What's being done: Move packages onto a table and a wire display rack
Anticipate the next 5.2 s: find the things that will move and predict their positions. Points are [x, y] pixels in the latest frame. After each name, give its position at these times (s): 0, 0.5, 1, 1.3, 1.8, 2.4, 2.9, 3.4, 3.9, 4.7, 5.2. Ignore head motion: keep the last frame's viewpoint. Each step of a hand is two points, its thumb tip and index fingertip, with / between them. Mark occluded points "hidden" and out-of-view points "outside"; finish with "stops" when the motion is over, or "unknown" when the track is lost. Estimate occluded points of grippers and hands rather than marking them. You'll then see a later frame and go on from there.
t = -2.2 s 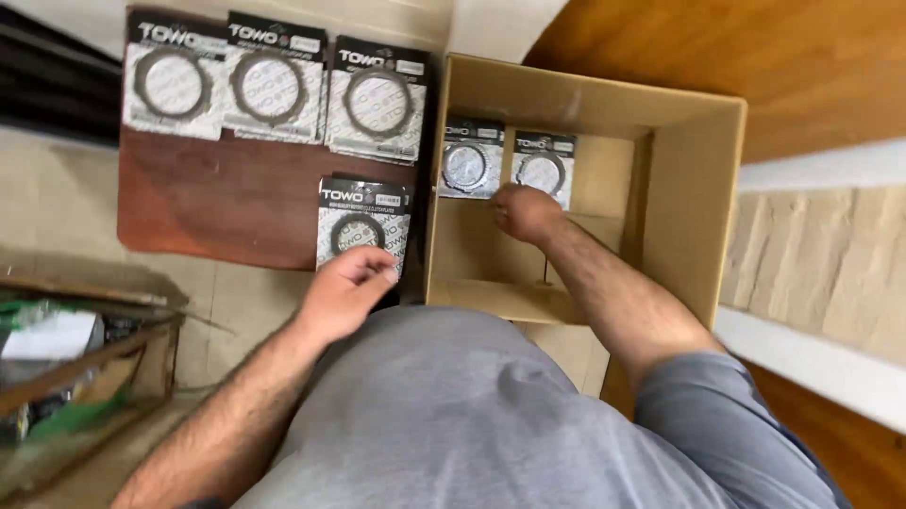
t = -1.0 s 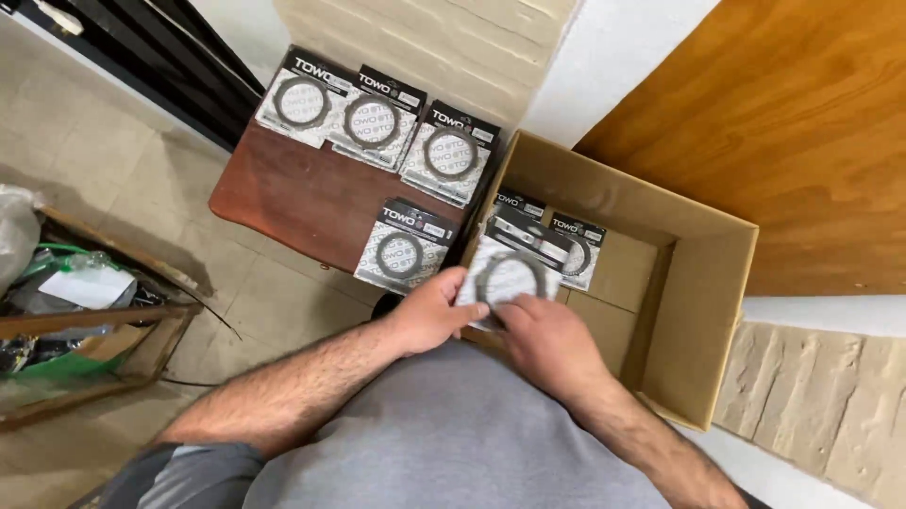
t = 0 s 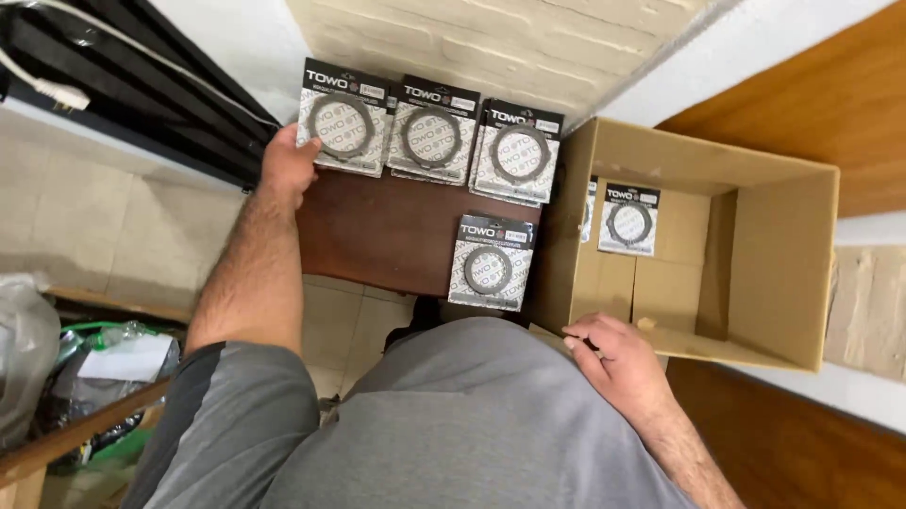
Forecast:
TOWO clutch plate package: [587, 211] [587, 211] [587, 211] [587, 211] [600, 207] [614, 200] [702, 294] [450, 253] [405, 230] [393, 225] [393, 225]
left hand: [316, 140]/[319, 128] [318, 150]/[300, 133] [476, 265]/[473, 252] [594, 334]/[592, 317] [615, 336]/[598, 302] [612, 337]/[592, 309] [616, 315]/[592, 288] [423, 273]/[415, 259] [384, 243]/[366, 238] [564, 333]/[561, 310] [590, 335]/[580, 315]
right hand: [568, 342]/[563, 334] [597, 337]/[595, 328] [612, 277]/[608, 269] [574, 242]/[563, 228] [596, 242]/[578, 230] [597, 226]/[595, 223] [676, 340]/[674, 327] [599, 344]/[598, 333] [604, 358]/[601, 350] [635, 251]/[619, 234] [653, 245]/[642, 240]

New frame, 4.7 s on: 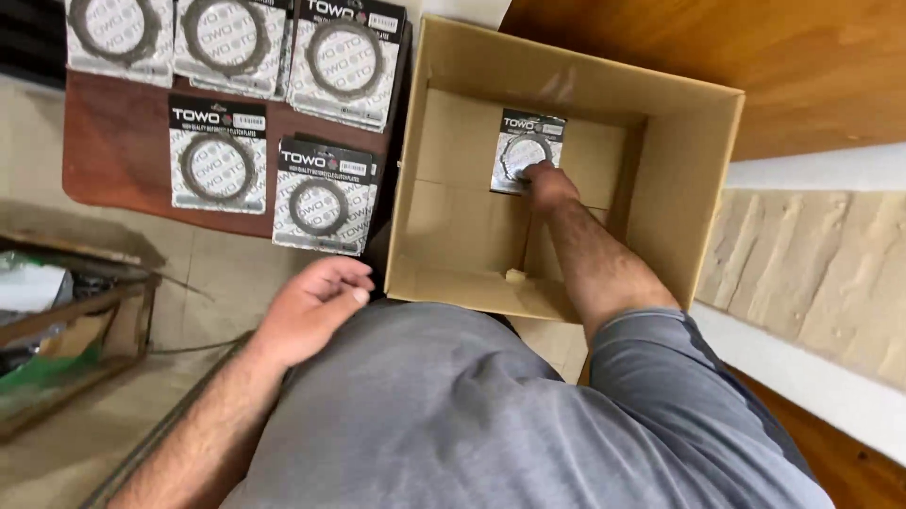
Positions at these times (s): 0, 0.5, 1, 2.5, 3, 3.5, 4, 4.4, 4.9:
TOWO clutch plate package: [527, 153] [529, 168] [437, 245] [146, 163] [153, 154] [153, 154] [136, 147] [33, 124] [64, 225]
left hand: [363, 296]/[368, 268] [402, 297]/[403, 273] [406, 268]/[411, 248] [90, 185]/[84, 169] [44, 166]/[53, 160] [2, 157]/[32, 142] [47, 142]/[45, 133] outside outside/[37, 129]
right hand: [535, 197]/[522, 175] [540, 190]/[532, 184] [449, 308]/[446, 298] [205, 273]/[221, 261] [185, 268]/[210, 269] [163, 307]/[183, 301] [193, 337]/[211, 335] [162, 298]/[173, 304] outside

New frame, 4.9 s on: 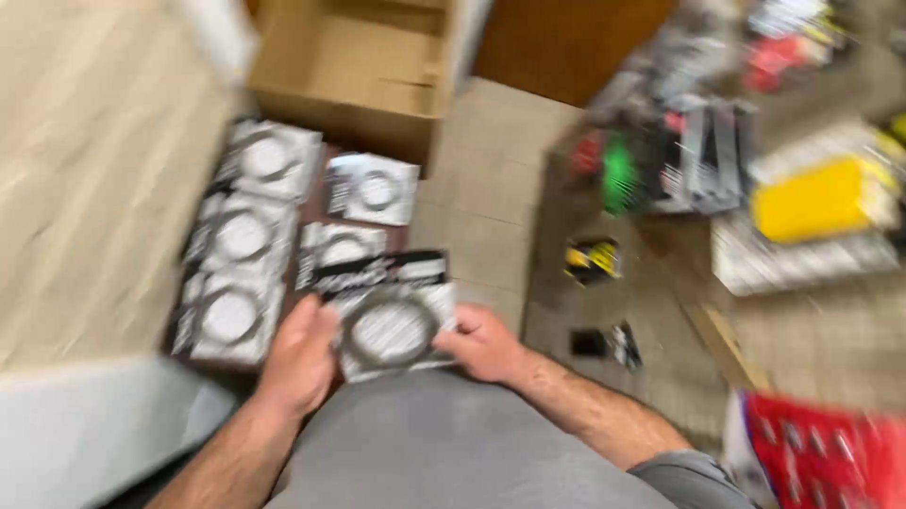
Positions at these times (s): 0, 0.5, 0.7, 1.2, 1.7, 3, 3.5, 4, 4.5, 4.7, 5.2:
TOWO clutch plate package: [392, 318] [429, 376] [470, 387] [618, 360] [709, 333] [842, 325] [871, 329] [884, 321] stops
left hand: [327, 313]/[322, 300] [408, 326]/[414, 327] [439, 346]/[415, 370] [581, 362]/[591, 344] [658, 311]/[670, 295] [785, 285]/[788, 292] [809, 296]/[814, 294] [731, 292]/[729, 302] [702, 293]/[699, 307] [644, 311]/[636, 326] [555, 312]/[543, 319]
right hand: [435, 335]/[435, 334] [480, 456]/[470, 436] [524, 455]/[519, 449] [633, 414]/[627, 412] [711, 377]/[698, 378] [745, 348]/[737, 340] [647, 402]/[638, 394] [638, 387]/[630, 383] [582, 325]/[587, 328] [529, 329]/[530, 339] [330, 239]/[330, 242]

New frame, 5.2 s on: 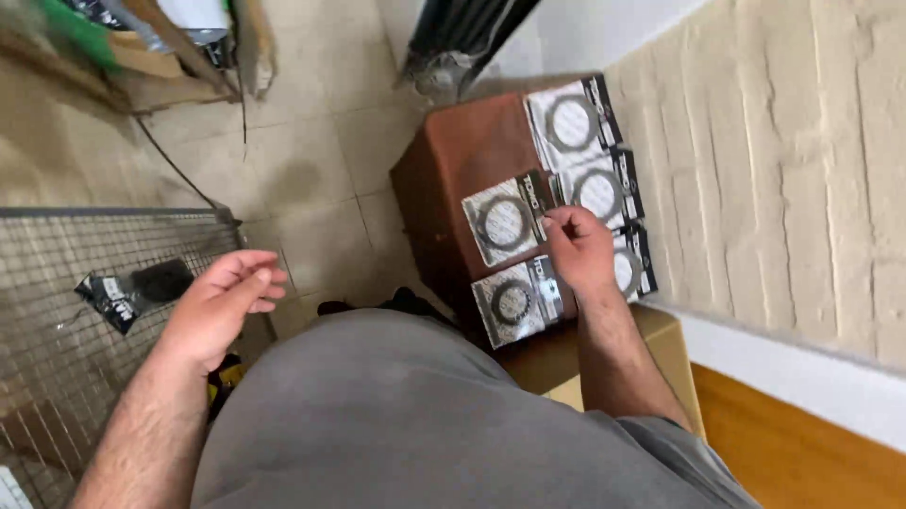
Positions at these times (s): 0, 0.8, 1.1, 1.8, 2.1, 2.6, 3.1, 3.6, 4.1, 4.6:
TOWO clutch plate package: [630, 264] [630, 264] [630, 264] [630, 264] [630, 264] [624, 273] [419, 311] [81, 466] outside outside
left hand: [265, 274]/[276, 260] [486, 306]/[474, 290] [489, 298]/[474, 285] [484, 306]/[470, 294] [476, 303]/[465, 293] [481, 318]/[481, 306] [389, 366]/[387, 331] outside/[86, 503] outside outside
right hand: [548, 222]/[546, 219] [561, 351]/[565, 340] [570, 362]/[577, 363] [562, 356]/[569, 356] [595, 315]/[608, 301] [602, 311]/[612, 308] [431, 383]/[436, 361] [145, 435]/[68, 386] [49, 405]/outside [70, 416]/outside

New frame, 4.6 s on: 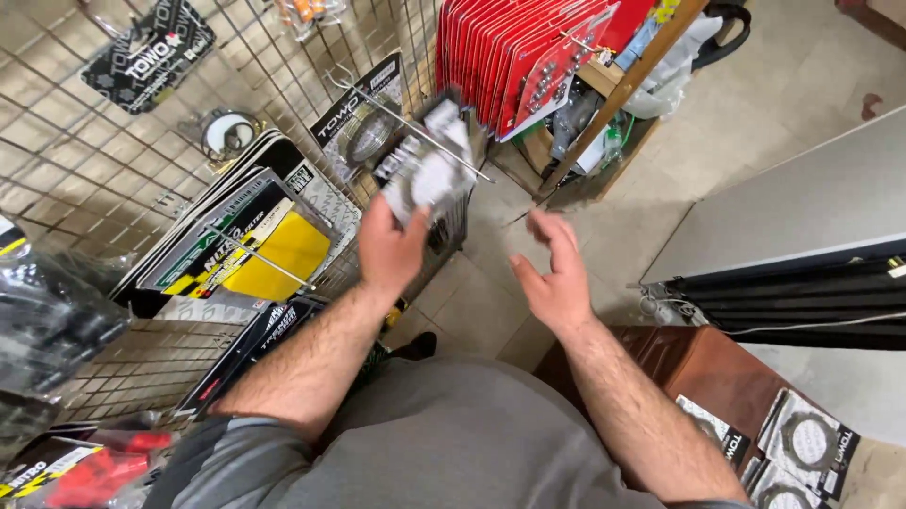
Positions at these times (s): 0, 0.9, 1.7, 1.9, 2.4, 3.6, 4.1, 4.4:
TOWO clutch plate package: [712, 431] [712, 431] [698, 438] [688, 415] [603, 346] [489, 231] [388, 149] [372, 134]
TOWO clutch plate package: [428, 167] hidden hidden hidden [356, 106] stops
left hand: [435, 215]/[413, 199] [499, 303]/[506, 295] [593, 419]/[605, 410] [596, 398]/[607, 380] [568, 370]/[579, 347] [484, 265]/[473, 245] [396, 191]/[380, 187] [371, 177]/[353, 174]
right hand: [514, 256]/[531, 212] [686, 460]/[689, 473] [661, 437]/[669, 439] [649, 436]/[657, 428] [613, 404]/[656, 385] [518, 236]/[532, 187] [413, 224]/[422, 161] [385, 234]/[384, 169]

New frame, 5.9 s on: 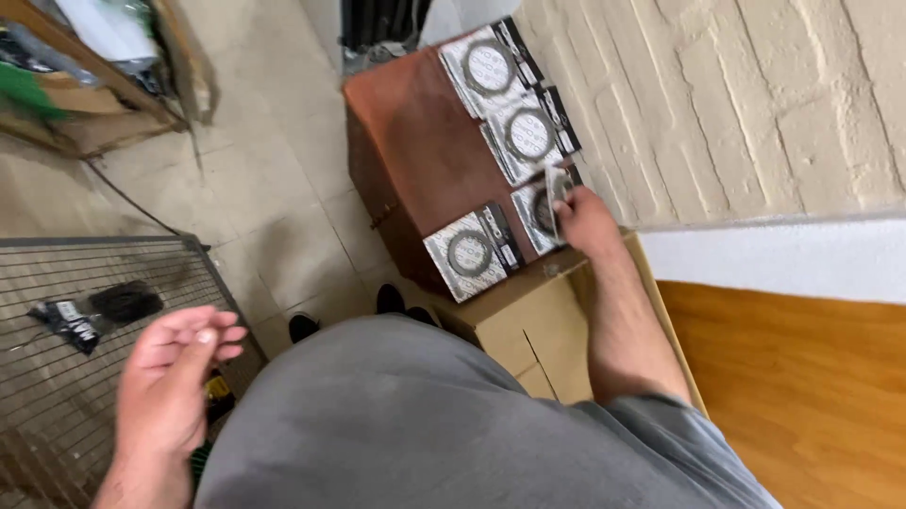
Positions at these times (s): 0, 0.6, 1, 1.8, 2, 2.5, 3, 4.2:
TOWO clutch plate package: [558, 202] [216, 291] [95, 366] outside outside outside outside hidden
TOWO clutch plate package: [537, 216] [537, 216] [537, 216] [537, 216] [537, 216] [537, 216] [537, 216] [376, 267]
left hand: [212, 332]/[214, 315] [233, 333]/[212, 293] [113, 428]/[82, 403] outside outside outside outside [340, 315]/[339, 274]
right hand: [558, 206]/[559, 213] [274, 333]/[262, 329] [176, 350]/[122, 286] outside outside [200, 341]/[170, 330] [400, 230]/[418, 237] [395, 319]/[404, 305]

